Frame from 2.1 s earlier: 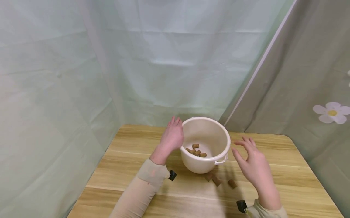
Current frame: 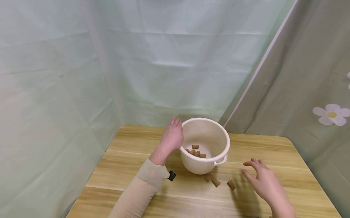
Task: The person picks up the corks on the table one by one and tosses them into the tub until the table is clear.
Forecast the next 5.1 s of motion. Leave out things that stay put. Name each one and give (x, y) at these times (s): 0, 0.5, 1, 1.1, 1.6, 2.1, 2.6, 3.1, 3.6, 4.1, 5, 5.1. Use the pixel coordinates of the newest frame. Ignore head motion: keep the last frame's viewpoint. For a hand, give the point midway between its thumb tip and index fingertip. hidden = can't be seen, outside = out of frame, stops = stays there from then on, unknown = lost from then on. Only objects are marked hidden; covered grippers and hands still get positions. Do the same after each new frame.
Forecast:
right hand: (237, 168) (230, 172) (227, 175) (227, 176) (224, 178) (223, 179) (223, 180) (224, 177) (226, 181) (226, 185) (228, 190) (228, 190)

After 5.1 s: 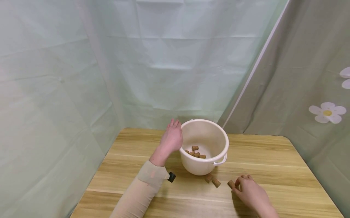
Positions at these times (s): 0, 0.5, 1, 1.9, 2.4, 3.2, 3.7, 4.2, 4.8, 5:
brown cork: (231, 184) (231, 184) (231, 185) (232, 185) (233, 184) (235, 184) (238, 181) (240, 178) (240, 173) (241, 171)
right hand: (229, 190) (229, 190) (229, 190) (229, 189) (229, 188) (231, 187) (235, 185) (238, 182) (238, 177) (238, 175)

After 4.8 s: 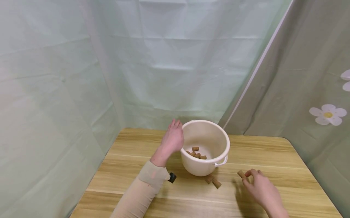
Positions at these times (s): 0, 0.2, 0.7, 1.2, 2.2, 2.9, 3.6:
brown cork: (241, 174) (242, 173) (243, 169) (242, 164) (240, 146) (226, 137) hidden
right hand: (239, 178) (239, 176) (241, 173) (240, 168) (236, 149) (223, 141) unknown

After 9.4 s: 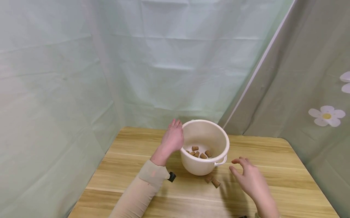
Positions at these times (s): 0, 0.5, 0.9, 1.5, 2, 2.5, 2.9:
right hand: (226, 165) (219, 170) (216, 172) (213, 174) (212, 177) (210, 182) unknown

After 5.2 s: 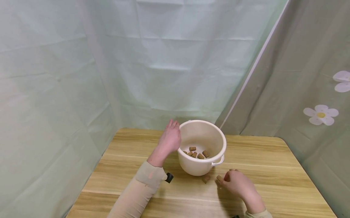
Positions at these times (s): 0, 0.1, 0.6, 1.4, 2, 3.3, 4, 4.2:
brown cork: (220, 179) (220, 179) (223, 177) (230, 165) (232, 159) (232, 149) (227, 146) (225, 146)
right hand: (215, 182) (215, 182) (218, 179) (225, 169) (227, 162) (228, 152) (224, 150) (221, 150)

